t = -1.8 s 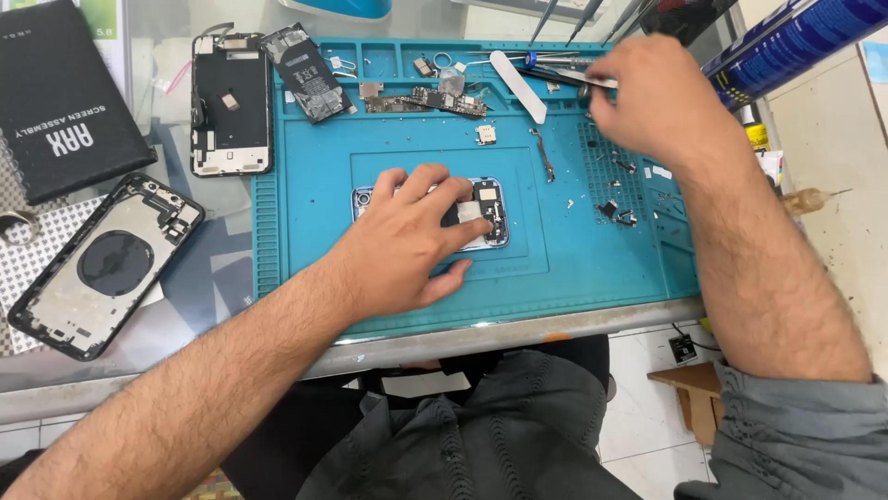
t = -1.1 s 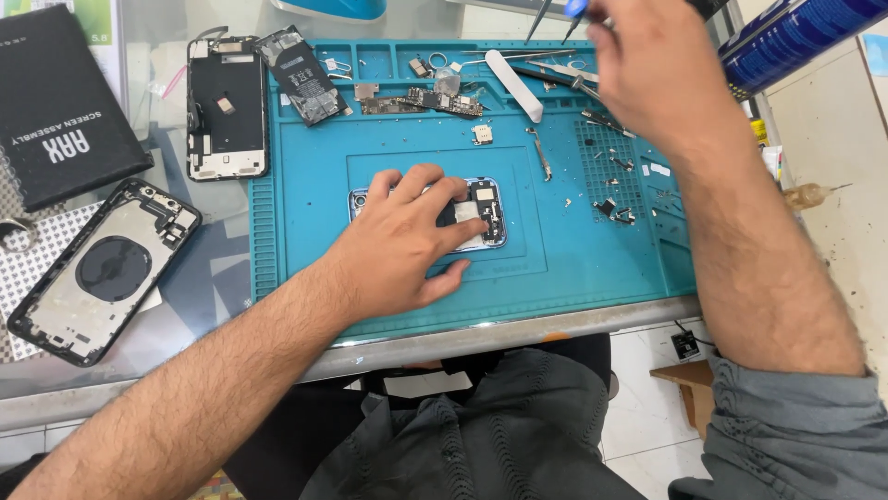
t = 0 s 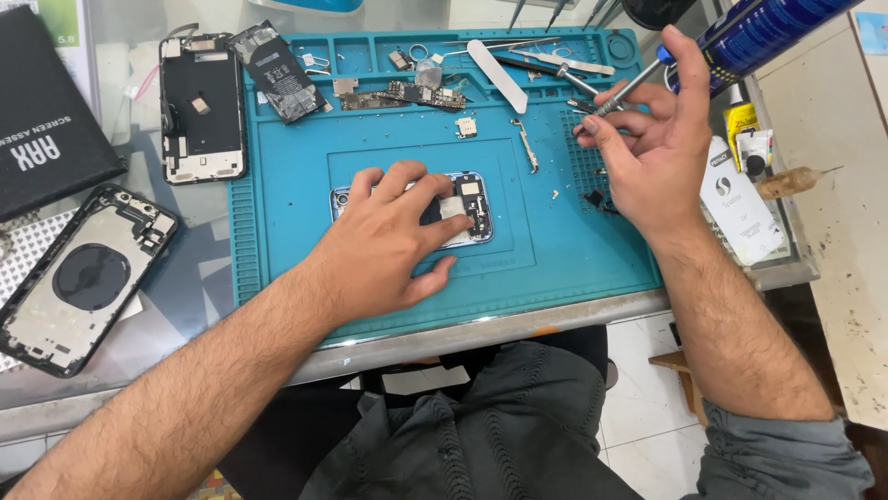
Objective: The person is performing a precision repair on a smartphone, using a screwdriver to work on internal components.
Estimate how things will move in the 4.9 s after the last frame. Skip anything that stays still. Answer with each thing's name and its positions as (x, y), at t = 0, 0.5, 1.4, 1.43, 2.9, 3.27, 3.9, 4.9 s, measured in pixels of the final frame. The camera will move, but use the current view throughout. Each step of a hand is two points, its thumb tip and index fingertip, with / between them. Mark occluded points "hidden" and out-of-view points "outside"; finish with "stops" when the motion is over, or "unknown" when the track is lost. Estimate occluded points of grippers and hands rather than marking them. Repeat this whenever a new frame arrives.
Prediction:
silver precision screwdriver with blue cap: (627, 89) (619, 160) (625, 169) (629, 169) (644, 157) (564, 199) (524, 203) (653, 145)
right hand: (590, 118)/(665, 38) (588, 182)/(667, 115) (592, 190)/(667, 128) (596, 189)/(672, 128) (609, 173)/(689, 121) (539, 223)/(607, 159) (502, 232)/(552, 169) (622, 164)/(700, 100)

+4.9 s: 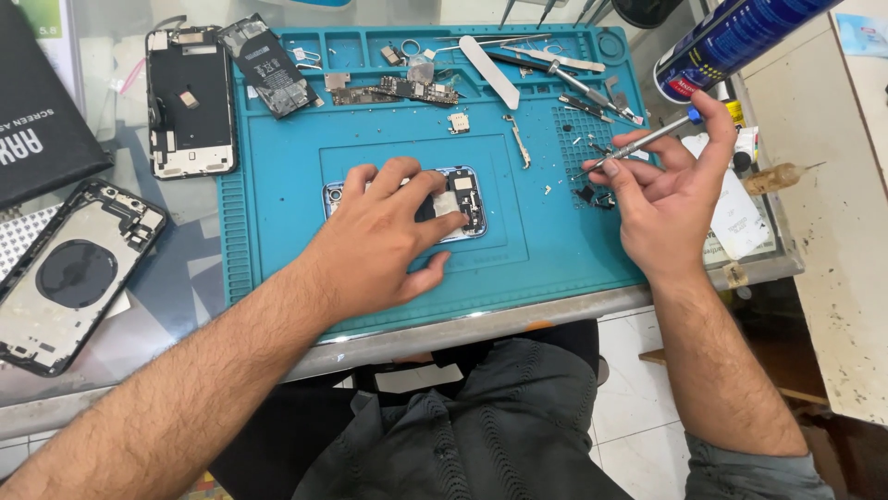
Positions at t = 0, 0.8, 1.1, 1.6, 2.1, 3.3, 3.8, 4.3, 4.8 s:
silver precision screwdriver with blue cap: (644, 142) (638, 141) (610, 167) (507, 214) (501, 214) (498, 217) stops
right hand: (613, 161)/(689, 98) (609, 162)/(684, 101) (579, 188)/(665, 127) (495, 234)/(531, 190) (489, 234)/(519, 190) (485, 229)/(505, 199) (488, 229)/(502, 203) (486, 232)/(505, 193) (484, 231)/(499, 195)

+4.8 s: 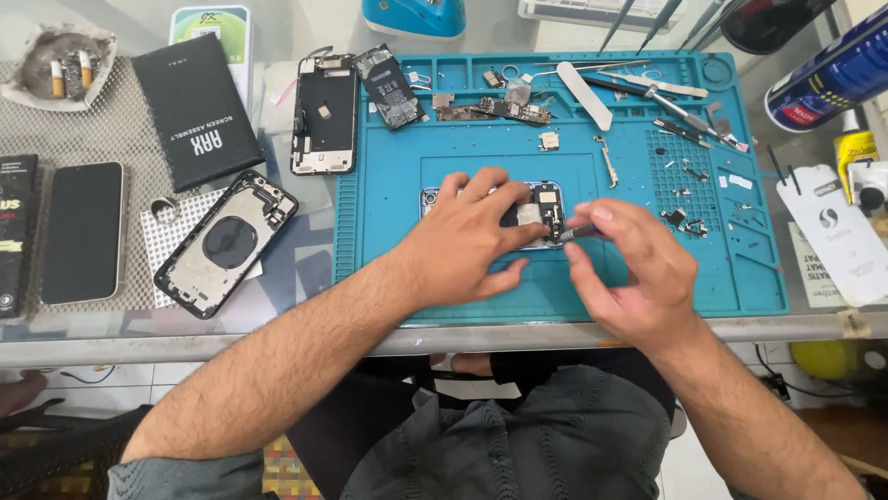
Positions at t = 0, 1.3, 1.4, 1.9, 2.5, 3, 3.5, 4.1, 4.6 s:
silver precision screwdriver with blue cap: (579, 232) (698, 178) (689, 179) (680, 179) (619, 157) (600, 161) (598, 165) (597, 165) (575, 193)
right hand: (565, 241)/(584, 207) (661, 201)/(757, 138) (655, 200)/(742, 136) (647, 202)/(723, 140) (589, 189)/(656, 102) (571, 191)/(624, 112) (571, 194)/(622, 115) (570, 196)/(619, 119) (565, 214)/(590, 164)

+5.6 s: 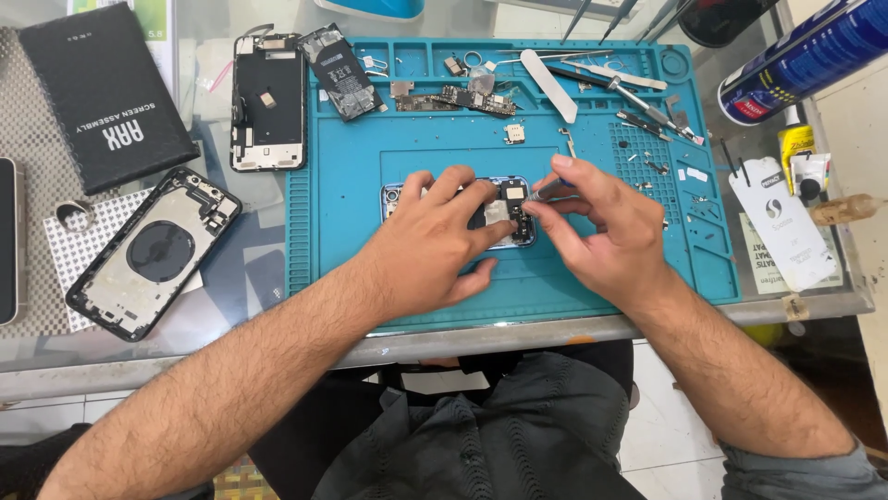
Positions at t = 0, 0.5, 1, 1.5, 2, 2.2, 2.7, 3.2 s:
right hand: (531, 206)/(557, 163) (526, 210)/(552, 173) (535, 200)/(552, 170) (526, 205)/(547, 181) (532, 202)/(547, 172) (519, 215)/(552, 163) (532, 206)/(571, 144) (533, 206)/(565, 151)

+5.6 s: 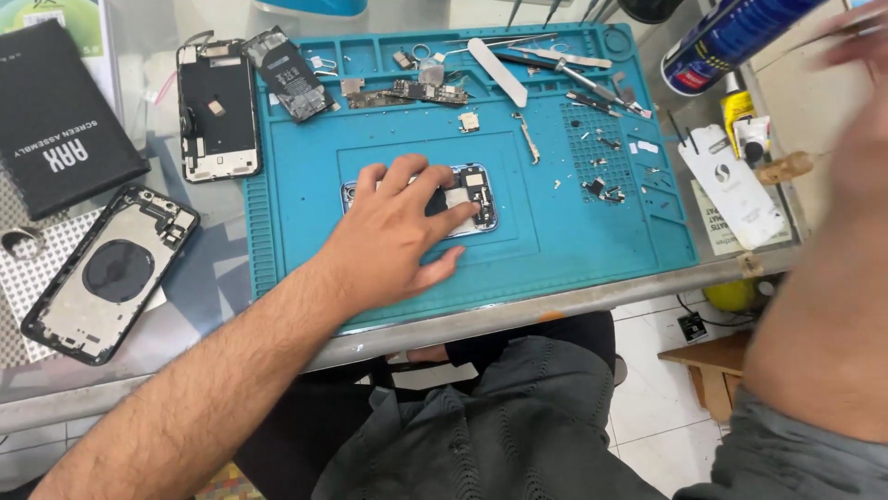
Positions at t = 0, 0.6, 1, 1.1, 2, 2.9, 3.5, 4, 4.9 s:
silver precision screwdriver with blue cap: (839, 32) (521, 151) (511, 158) (510, 160) (506, 178) (508, 175) stops
right hand: (828, 23)/(803, 12) (499, 185)/(540, 110) (491, 191)/(523, 124) (491, 191)/(522, 127) (492, 199)/(517, 154) (492, 197)/(519, 150) (496, 194)/(525, 143) stops

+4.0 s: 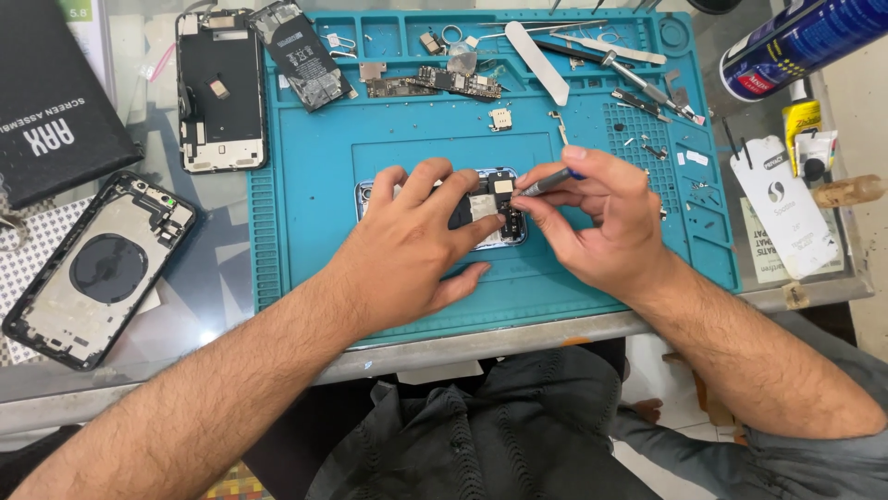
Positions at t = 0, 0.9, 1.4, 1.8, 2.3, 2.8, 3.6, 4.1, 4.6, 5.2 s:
silver precision screwdriver with blue cap: (545, 183) (547, 181) (548, 181) (656, 135) (662, 172) (654, 180) (712, 153) (704, 150) stops
right hand: (524, 204)/(567, 160) (524, 203)/(573, 155) (524, 203)/(577, 155) (605, 156)/(734, 84) (626, 195)/(732, 130) (620, 201)/(713, 139) (666, 165)/(783, 113) (658, 164)/(769, 108) stops

